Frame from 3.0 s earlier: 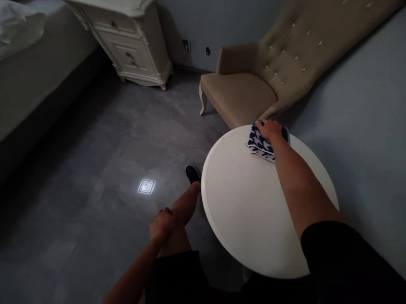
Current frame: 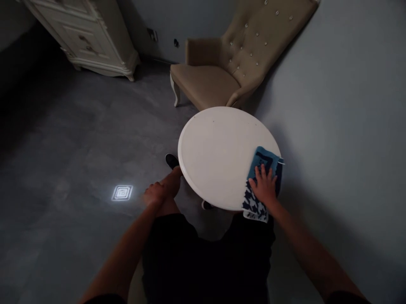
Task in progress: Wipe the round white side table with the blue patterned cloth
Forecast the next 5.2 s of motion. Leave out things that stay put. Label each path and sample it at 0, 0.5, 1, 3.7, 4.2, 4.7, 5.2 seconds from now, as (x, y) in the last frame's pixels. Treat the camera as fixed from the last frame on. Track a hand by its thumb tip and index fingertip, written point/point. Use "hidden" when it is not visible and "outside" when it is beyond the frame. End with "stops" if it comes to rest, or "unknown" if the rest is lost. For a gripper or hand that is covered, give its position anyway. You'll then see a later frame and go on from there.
blue patterned cloth: (263, 182) (190, 165) (273, 177) (265, 170) (240, 164) (205, 157) (272, 168)
right hand: (249, 179)/(254, 167) (170, 167)/(173, 152) (265, 168)/(270, 161) (255, 160)/(259, 152) (225, 156)/(231, 147) (190, 153)/(193, 140) (264, 156)/(269, 150)

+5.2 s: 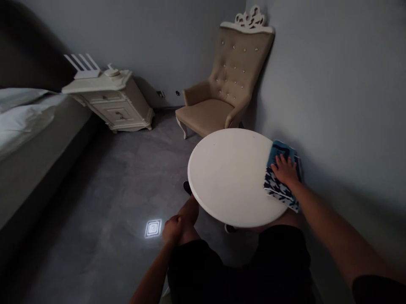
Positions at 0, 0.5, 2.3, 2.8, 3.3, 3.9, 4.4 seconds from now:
blue patterned cloth: (283, 174) (211, 167) (238, 152) (264, 157) (206, 156) (269, 153) (216, 145)
right hand: (271, 164)/(275, 157) (198, 165)/(201, 154) (226, 149)/(229, 141) (252, 148)/(258, 142) (190, 152)/(191, 144) (262, 142)/(267, 136) (202, 139)/(204, 133)

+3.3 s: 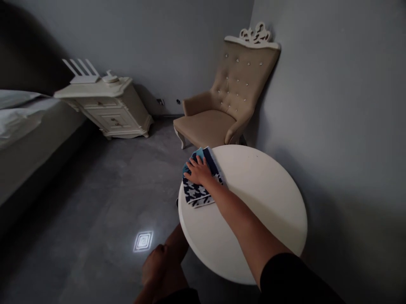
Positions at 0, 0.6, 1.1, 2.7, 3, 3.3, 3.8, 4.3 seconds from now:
blue patterned cloth: (202, 177) (274, 176) (214, 164) (189, 188) (212, 178) (273, 179) (275, 184) (187, 196)
left hand: (165, 245)/(166, 252) (170, 243)/(170, 248) (169, 242)/(170, 250) (171, 242)/(170, 248) (172, 241)/(171, 247) (172, 241)/(171, 248) (175, 240)/(172, 247) (168, 245)/(169, 251)
right hand: (183, 174)/(186, 162) (266, 163)/(272, 156) (199, 157)/(201, 150) (168, 189)/(175, 182) (197, 178)/(200, 165) (259, 172)/(262, 163) (257, 174)/(265, 166) (166, 201)/(173, 192)

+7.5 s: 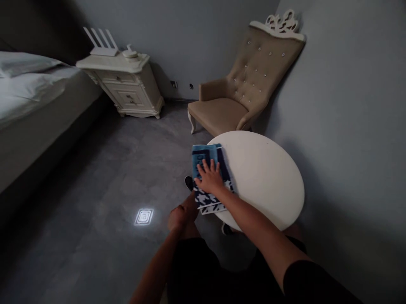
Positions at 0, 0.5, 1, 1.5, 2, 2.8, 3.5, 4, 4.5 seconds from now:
blue patterned cloth: (211, 177) (215, 181) (295, 189) (243, 186) (215, 189) (276, 199) (228, 200) (296, 197) (228, 200)
right hand: (196, 179)/(199, 166) (206, 183)/(205, 170) (292, 182)/(299, 175) (227, 187)/(232, 173) (199, 195)/(201, 179) (261, 197)/(267, 186) (217, 210)/(219, 193) (288, 197)/(292, 187) (214, 216)/(214, 197)

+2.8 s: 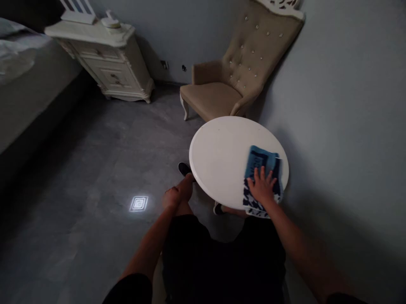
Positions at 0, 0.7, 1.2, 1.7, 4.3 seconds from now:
blue patterned cloth: (263, 180) (218, 181) (280, 179) (219, 181) (204, 172)
right hand: (249, 178)/(255, 169) (208, 189)/(209, 175) (273, 178)/(277, 170) (204, 195)/(205, 178) (189, 184)/(190, 170)

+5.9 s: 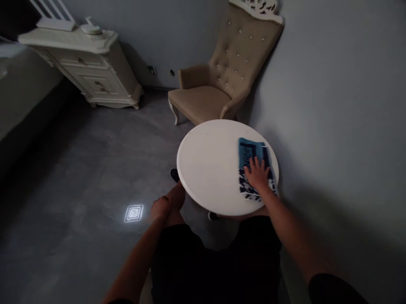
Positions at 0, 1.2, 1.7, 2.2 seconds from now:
blue patterned cloth: (256, 168) (251, 159) (246, 155) (194, 159)
right hand: (246, 166)/(251, 159) (240, 156)/(245, 149) (235, 153)/(242, 147) (178, 161)/(180, 149)

